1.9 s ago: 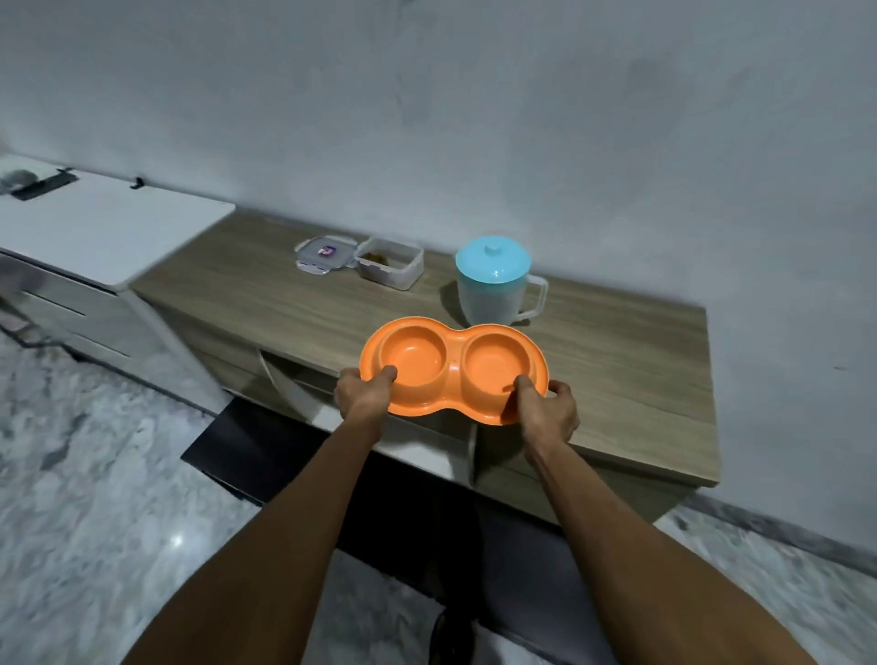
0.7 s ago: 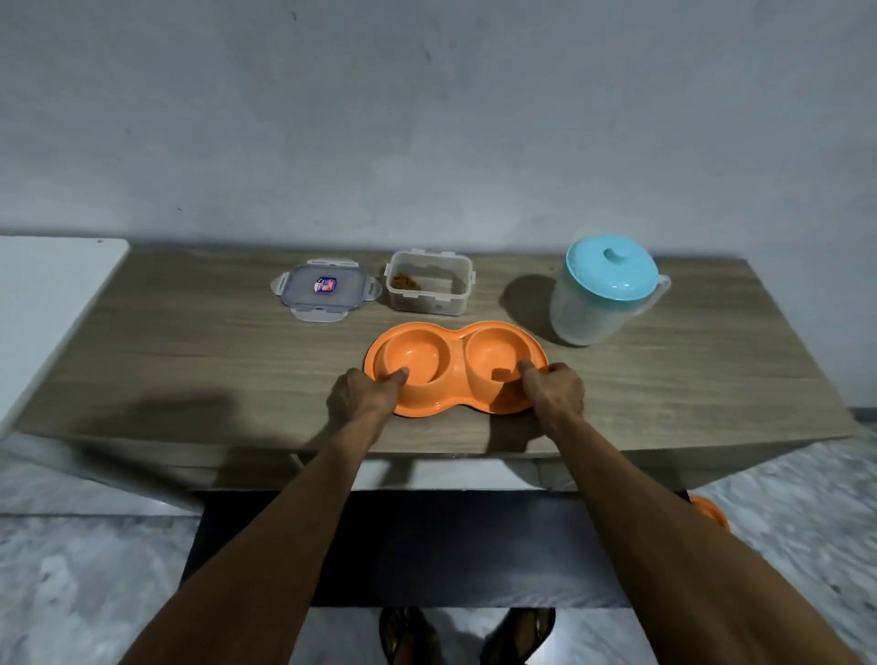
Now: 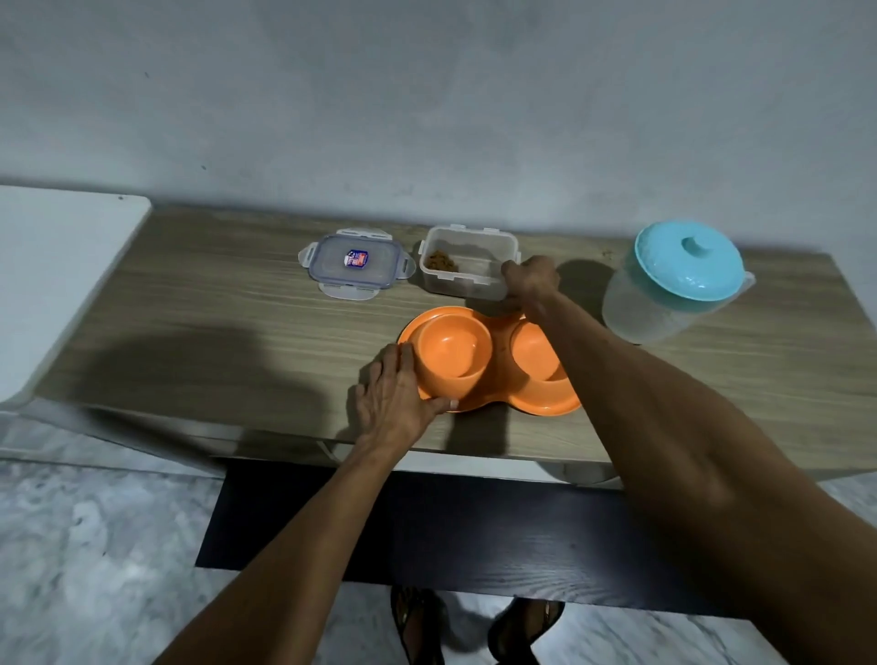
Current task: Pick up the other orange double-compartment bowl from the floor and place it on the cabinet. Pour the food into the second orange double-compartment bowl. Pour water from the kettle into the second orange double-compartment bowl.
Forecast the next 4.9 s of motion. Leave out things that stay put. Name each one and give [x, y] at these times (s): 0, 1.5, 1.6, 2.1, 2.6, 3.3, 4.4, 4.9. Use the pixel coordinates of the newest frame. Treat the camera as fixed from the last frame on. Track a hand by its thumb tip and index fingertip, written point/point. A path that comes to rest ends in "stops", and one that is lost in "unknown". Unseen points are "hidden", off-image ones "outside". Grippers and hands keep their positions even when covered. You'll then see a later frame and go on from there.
clear plastic food container: [469, 263] [464, 323] [465, 324] [464, 318] [474, 248] [461, 264] stops
plastic pitcher with blue lid: [671, 282] [671, 282] [671, 282] [671, 282] [671, 282] [671, 282] [667, 280] [647, 294]
left hand: [456, 403]/[405, 339] [454, 402]/[411, 335] [453, 402]/[411, 332] [456, 404]/[411, 333] [455, 403]/[409, 334] [456, 404]/[408, 334] [562, 391]/[509, 318] [549, 392]/[509, 323]
right hand: [503, 262]/[512, 273] [490, 366]/[506, 355] [490, 367]/[503, 355] [493, 362]/[508, 350] [506, 250]/[524, 253] [524, 268]/[518, 280] [738, 245]/[708, 265] [700, 253]/[692, 276]

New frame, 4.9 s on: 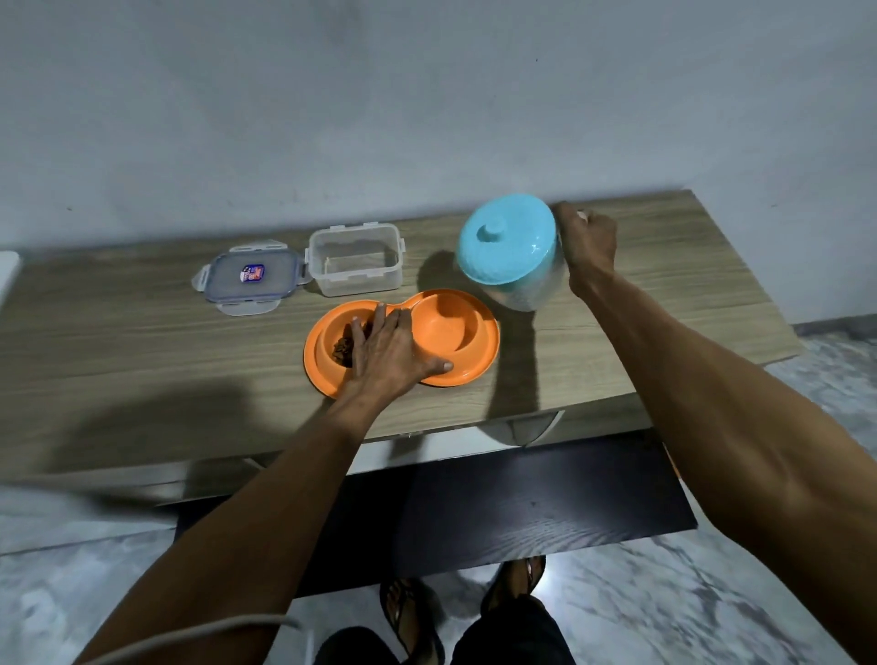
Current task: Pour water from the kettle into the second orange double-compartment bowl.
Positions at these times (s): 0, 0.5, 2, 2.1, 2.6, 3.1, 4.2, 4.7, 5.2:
plastic pitcher with blue lid: [515, 254] [493, 272] [475, 273] [475, 273] [474, 274] [505, 265] [500, 230] stops
left hand: [452, 362]/[407, 306] [449, 362]/[407, 307] [443, 360]/[407, 311] [442, 360]/[406, 310] [445, 360]/[407, 309] [450, 363]/[407, 306] [448, 361]/[405, 304] [374, 317]/[324, 306] [343, 353]/[328, 370]
right hand: [552, 207]/[553, 230] [505, 213]/[528, 239] [454, 213]/[481, 219] [451, 214]/[480, 220] [448, 216]/[478, 223] [535, 210]/[546, 231] [545, 201]/[542, 228] [525, 282]/[536, 300] [468, 330]/[492, 340]

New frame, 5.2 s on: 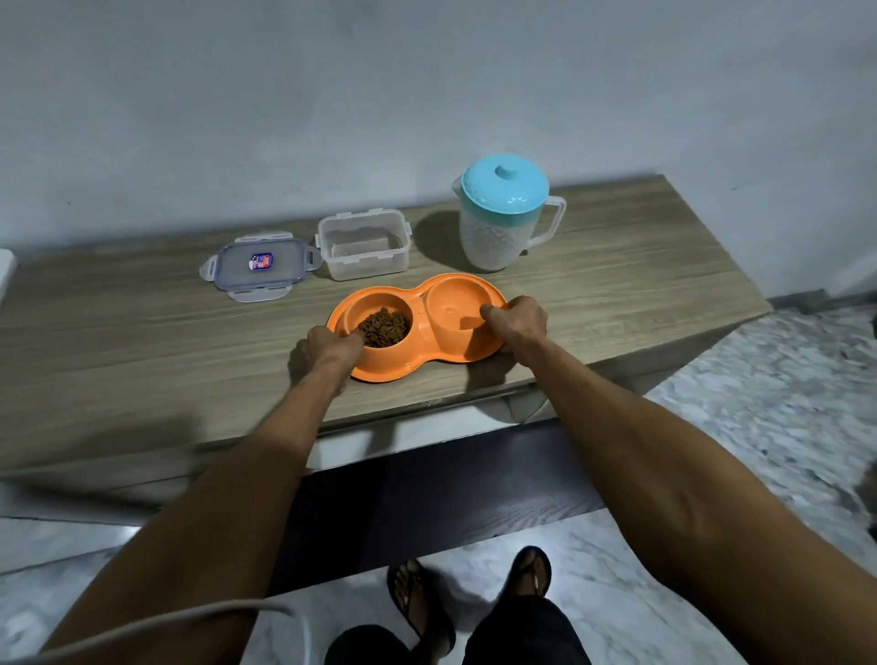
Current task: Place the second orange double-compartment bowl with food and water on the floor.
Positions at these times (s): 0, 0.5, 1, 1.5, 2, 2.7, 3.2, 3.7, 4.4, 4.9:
orange double pet bowl: [418, 325] [534, 339] [848, 388] outside outside [751, 404] [720, 421] [727, 420] [718, 420] [718, 420]
left hand: [362, 331]/[345, 351] [476, 332]/[448, 343] [771, 364]/[716, 363] outside outside/[856, 333] [729, 409]/[730, 411] [704, 425]/[694, 428] [709, 419]/[685, 422] [832, 319]/[829, 334] [835, 318]/[776, 326]
right hand: [478, 304]/[499, 315] [609, 329]/[619, 341] outside outside outside [779, 404]/[784, 404] [749, 421]/[750, 419] [755, 414]/[758, 415] outside [872, 293]/[851, 297]

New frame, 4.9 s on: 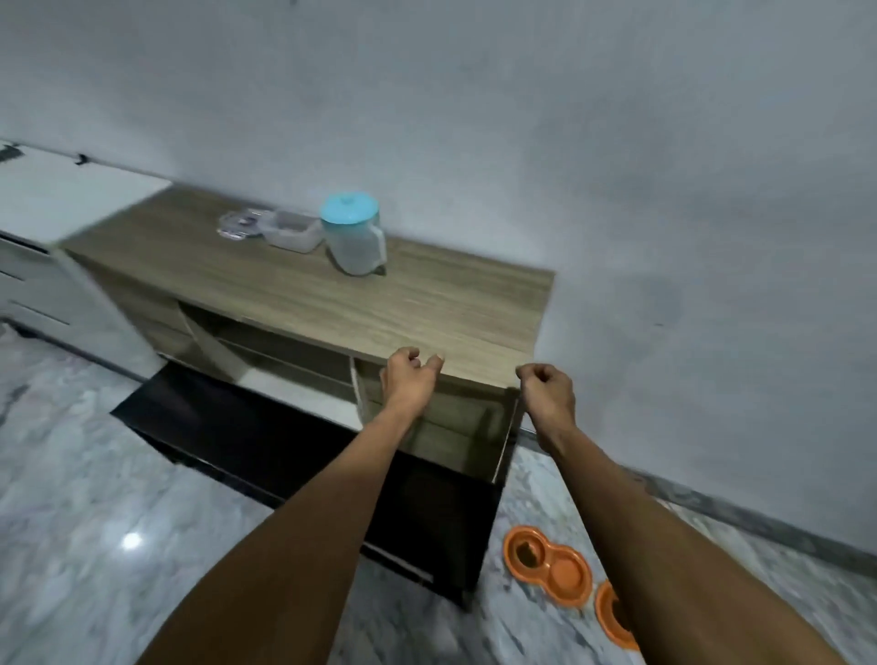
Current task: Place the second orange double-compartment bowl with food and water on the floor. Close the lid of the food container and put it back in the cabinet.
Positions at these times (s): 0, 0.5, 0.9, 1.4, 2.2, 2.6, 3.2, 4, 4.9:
clip-on container lid with sticker: [241, 224] [241, 224] [241, 224] [241, 224] [241, 220] [247, 223] [266, 193] [292, 220] [293, 223]
left hand: [440, 354]/[419, 352] [264, 302]/[258, 307] [223, 248]/[221, 258] [217, 206]/[220, 219] [233, 228]/[238, 213] [235, 216]/[234, 210] [250, 179]/[249, 179] [283, 206]/[286, 208] [279, 228]/[285, 222]
right hand: [522, 371]/[516, 372] [342, 308]/[340, 312] [287, 249]/[283, 252] [295, 219]/[299, 227] [308, 231]/[313, 239] [306, 230]/[311, 238] [306, 217]/[312, 228] [311, 218]/[316, 223] [280, 247]/[299, 203]

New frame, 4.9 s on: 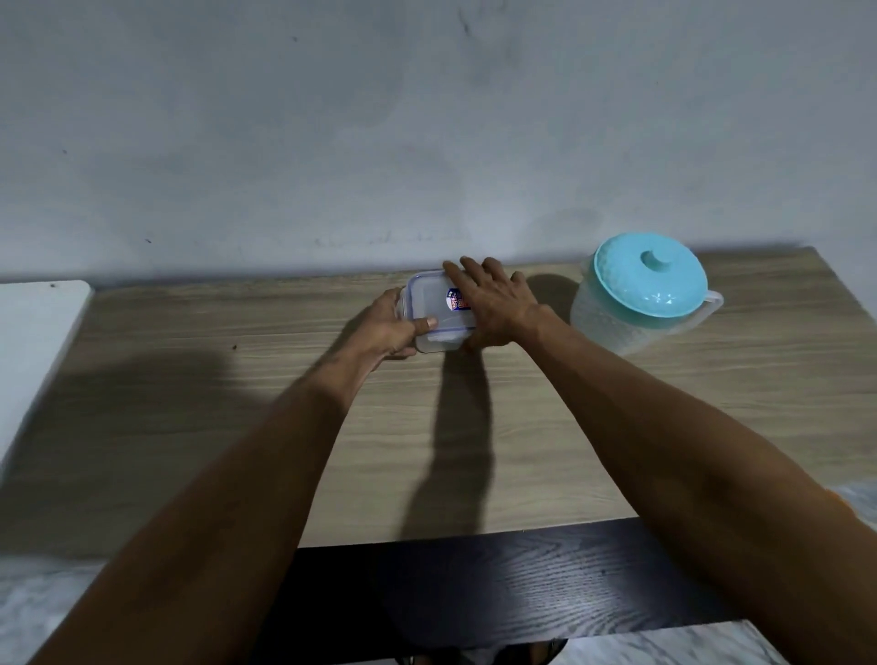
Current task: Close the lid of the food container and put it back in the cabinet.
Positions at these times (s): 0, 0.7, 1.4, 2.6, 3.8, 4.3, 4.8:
clear plastic food container: [452, 324] [458, 324] [459, 319] [493, 393] [447, 590] [412, 492] [413, 486]
clip-on container lid with sticker: [455, 302] [459, 302] [461, 301] [489, 364] [443, 560] [405, 466] [410, 462]
left hand: [436, 319]/[413, 296] [435, 319]/[412, 297] [438, 317]/[408, 298] [449, 390]/[444, 385] [405, 598]/[396, 576] [375, 512]/[376, 511] [375, 509]/[374, 503]
right hand: [465, 354]/[451, 262] [471, 354]/[445, 271] [486, 293]/[499, 308] [538, 367]/[537, 375] [483, 564]/[482, 572] [444, 472]/[447, 469] [439, 470]/[438, 464]

